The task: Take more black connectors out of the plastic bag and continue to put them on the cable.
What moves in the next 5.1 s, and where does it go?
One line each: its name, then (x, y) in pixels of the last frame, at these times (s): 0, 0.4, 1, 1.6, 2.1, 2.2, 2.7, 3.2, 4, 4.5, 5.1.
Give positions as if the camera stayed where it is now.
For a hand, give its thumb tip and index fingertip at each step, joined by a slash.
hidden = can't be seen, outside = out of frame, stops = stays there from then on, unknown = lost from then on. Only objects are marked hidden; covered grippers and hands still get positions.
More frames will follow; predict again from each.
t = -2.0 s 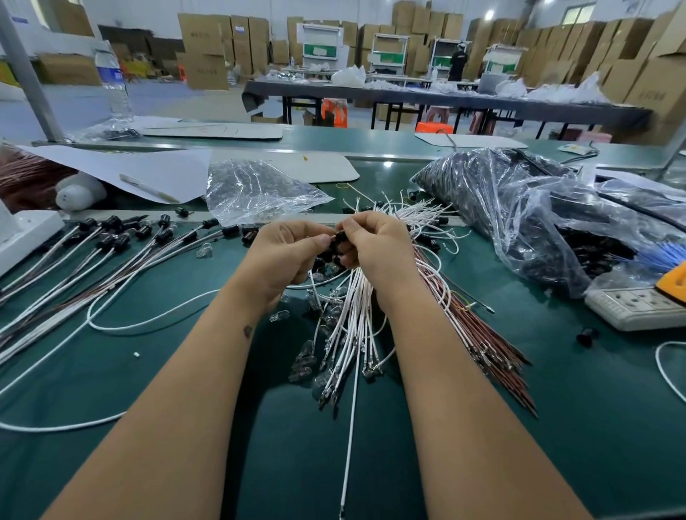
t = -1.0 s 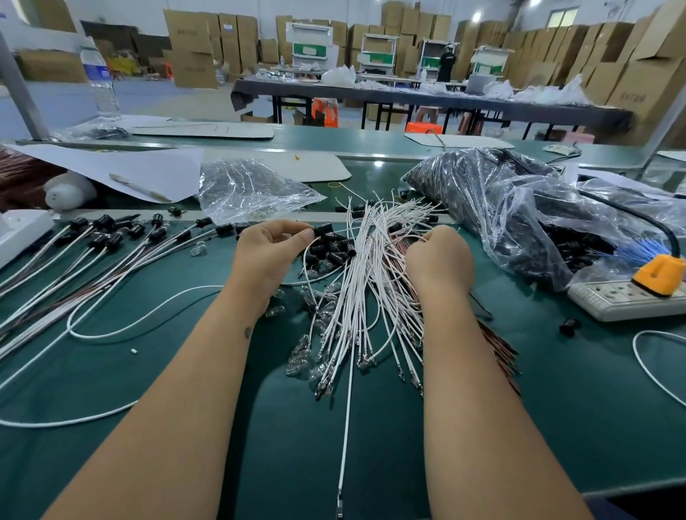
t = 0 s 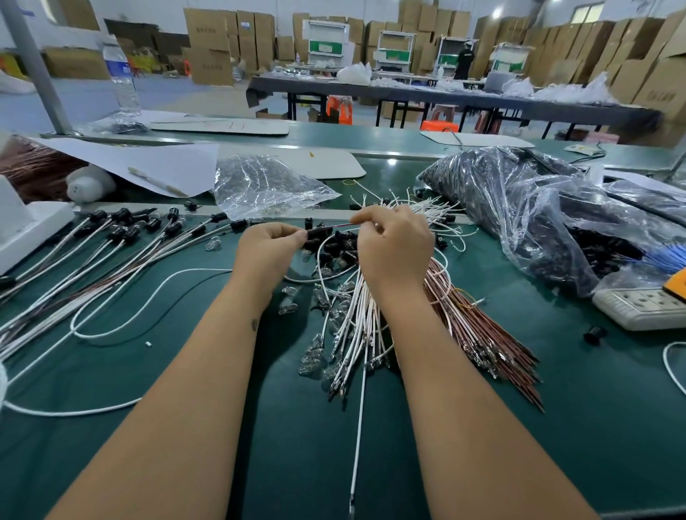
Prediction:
black connector socket: (318, 233) (319, 238) (327, 237) (320, 230) (330, 235) (334, 232) (322, 240) (326, 242) (338, 234) (323, 233) (331, 236)
white cable: (155, 292) (158, 293) (166, 291) (167, 292) (172, 290) (173, 290) (169, 284) (167, 287) (163, 283) (155, 298) (156, 300)
brown wire: (434, 273) (435, 273) (427, 275) (420, 268) (421, 269) (422, 269) (304, 240) (305, 240) (312, 233) (224, 275) (229, 275)
left hand: (307, 231)/(311, 238) (310, 234)/(313, 238) (316, 231)/(318, 241) (307, 222)/(312, 232) (317, 231)/(323, 236) (324, 236)/(326, 233) (315, 241)/(317, 241) (300, 238)/(303, 242) (298, 231)/(297, 236) (309, 236)/(311, 246) (318, 239)/(321, 243)
right hand: (372, 222)/(349, 214) (364, 224)/(352, 225) (355, 227)/(343, 225) (355, 233)/(342, 228) (350, 233)/(341, 232) (361, 231)/(346, 225) (324, 243)/(325, 234) (338, 232)/(337, 232) (339, 233)/(341, 230) (339, 239)/(338, 218) (345, 230)/(342, 233)

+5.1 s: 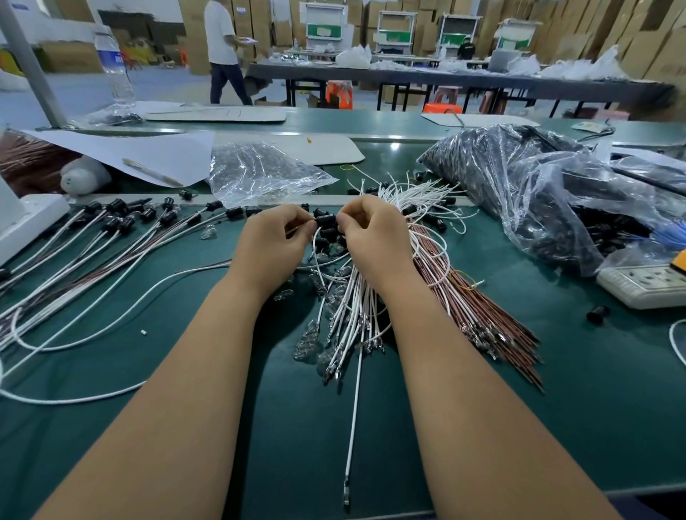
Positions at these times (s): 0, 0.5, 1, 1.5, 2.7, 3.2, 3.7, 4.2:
white cable: (150, 289) (150, 292) (149, 295) (144, 300) (139, 302) stops
brown wire: (223, 263) (225, 266) (224, 270) (213, 275) (211, 280) (210, 279) stops
right hand: (339, 215)/(337, 217) (343, 219)/(337, 216) (341, 215)/(340, 216) (330, 214)/(333, 217) (348, 203)/(342, 207) (341, 207)/(338, 214) (334, 221)/(335, 227) (337, 218)/(337, 223)

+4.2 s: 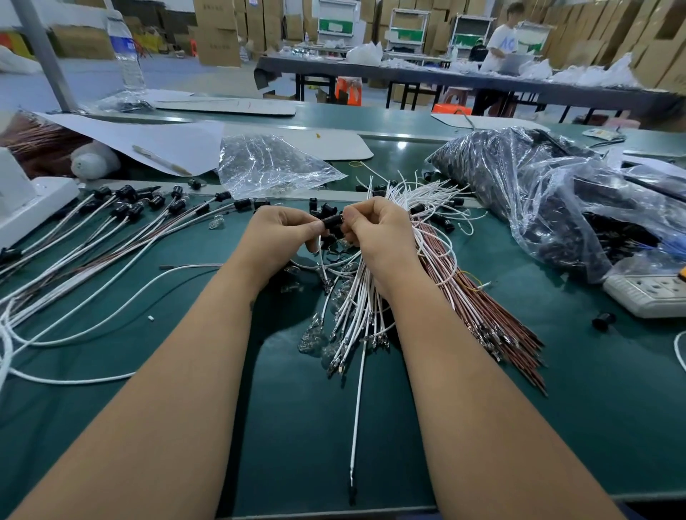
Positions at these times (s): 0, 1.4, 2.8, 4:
black connector socket: (332, 221) (335, 214) (229, 164) hidden
white cable: (145, 286) (145, 298) (122, 281) (126, 275)
brown wire: (214, 266) (214, 273) (133, 243) hidden
left hand: (323, 224)/(329, 235) (325, 220)/(333, 226) (199, 219)/(170, 163) (319, 205)/(333, 194)
right hand: (347, 213)/(346, 218) (348, 205)/(339, 210) (392, 195)/(389, 180) (341, 208)/(336, 202)

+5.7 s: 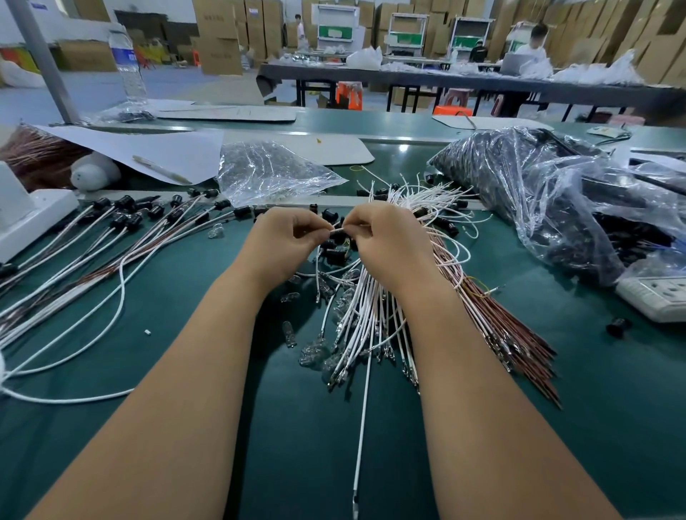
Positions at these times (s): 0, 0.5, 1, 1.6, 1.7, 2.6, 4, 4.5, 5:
white cable: (370, 284) (370, 281) (374, 280) (439, 239) (437, 239) (446, 246) (444, 239) (443, 241) (347, 205)
black connector socket: hidden hidden hidden (303, 212) (307, 212) (311, 211) (330, 217) (333, 223) (362, 207)
left hand: (327, 233)/(333, 228) (331, 233)/(332, 221) (350, 256)/(346, 252) (315, 224)/(315, 207) (313, 225)/(317, 206) (317, 227)/(315, 205) (322, 216)/(320, 205) (334, 218)/(315, 208) (261, 178)/(263, 208)
right hand: (351, 224)/(342, 226) (364, 225)/(356, 225) (374, 217)/(367, 221) (341, 218)/(336, 220) (339, 220)/(334, 223) (352, 213)/(343, 216) (350, 225)/(338, 225) (345, 221)/(339, 220) (371, 210)/(362, 202)

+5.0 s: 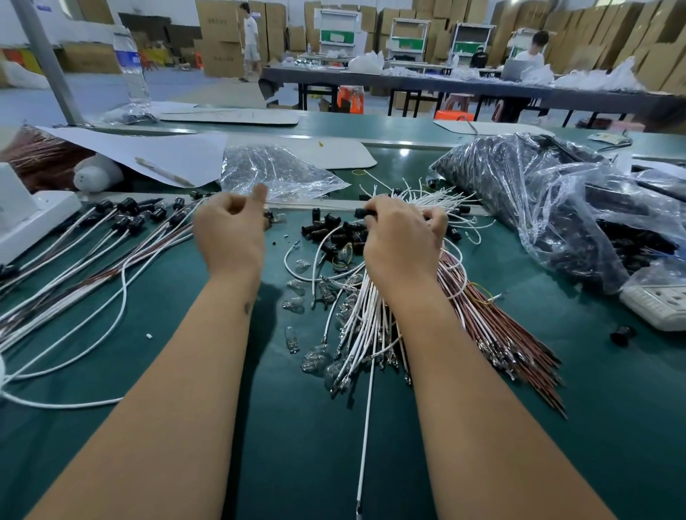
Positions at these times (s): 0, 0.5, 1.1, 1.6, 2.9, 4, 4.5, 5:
white cable: (348, 210) (319, 247) (229, 271) (215, 275) (190, 308) (184, 302) (186, 309) (183, 313)
black connector socket: (363, 212) (338, 222) (337, 222) (338, 219) (336, 215) (343, 220) (345, 218) (346, 203)
left hand: (263, 182)/(265, 212) (324, 217)/(332, 212) (318, 215)/(325, 226) (313, 214)/(336, 207) (326, 218)/(328, 216) (337, 224)/(336, 220) (332, 218)/(342, 200) (333, 212)/(335, 209)
right hand: (373, 215)/(364, 207) (342, 216)/(337, 214) (346, 218)/(340, 219) (349, 220)/(339, 216) (363, 202)/(362, 206) (357, 208)/(356, 212) (350, 210)/(347, 211) (336, 215)/(346, 202)

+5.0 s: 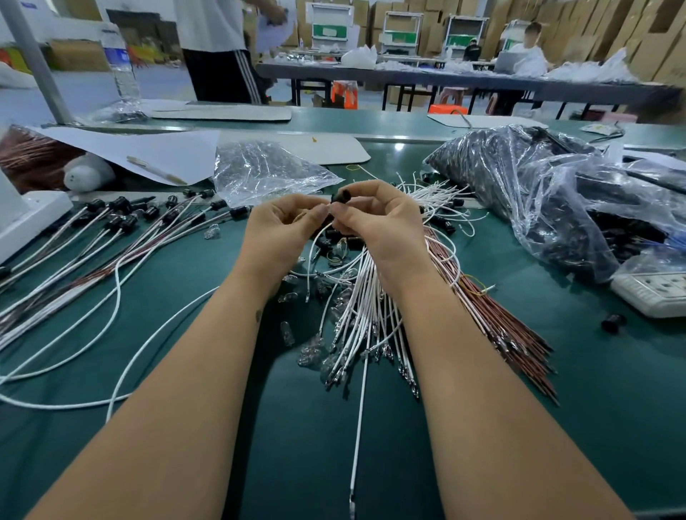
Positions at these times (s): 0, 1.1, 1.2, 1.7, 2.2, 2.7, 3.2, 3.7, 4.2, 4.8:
white cable: (180, 311) (190, 304) (190, 303) (190, 304) (192, 311) (191, 312) (195, 311) (194, 311) (193, 307) (218, 287)
black connector socket: (341, 197) (357, 210) (358, 209) (348, 212) (356, 205) (347, 205) (349, 202) (357, 198) (374, 192) hidden
left hand: (328, 207)/(330, 204) (330, 216)/(334, 219) (332, 218)/(337, 221) (332, 222)/(339, 226) (330, 217)/(331, 216) (331, 214)/(335, 213) (331, 213)/(342, 214) (331, 214)/(338, 217) (337, 214)/(341, 221) (340, 217)/(343, 216)
right hand: (331, 210)/(341, 196) (341, 212)/(342, 212) (341, 212)/(343, 213) (333, 219)/(338, 222) (342, 207)/(344, 210) (333, 211)/(336, 212) (333, 208)/(339, 214) (340, 198)/(348, 206) (360, 191)/(365, 201) (460, 189)/(447, 181)

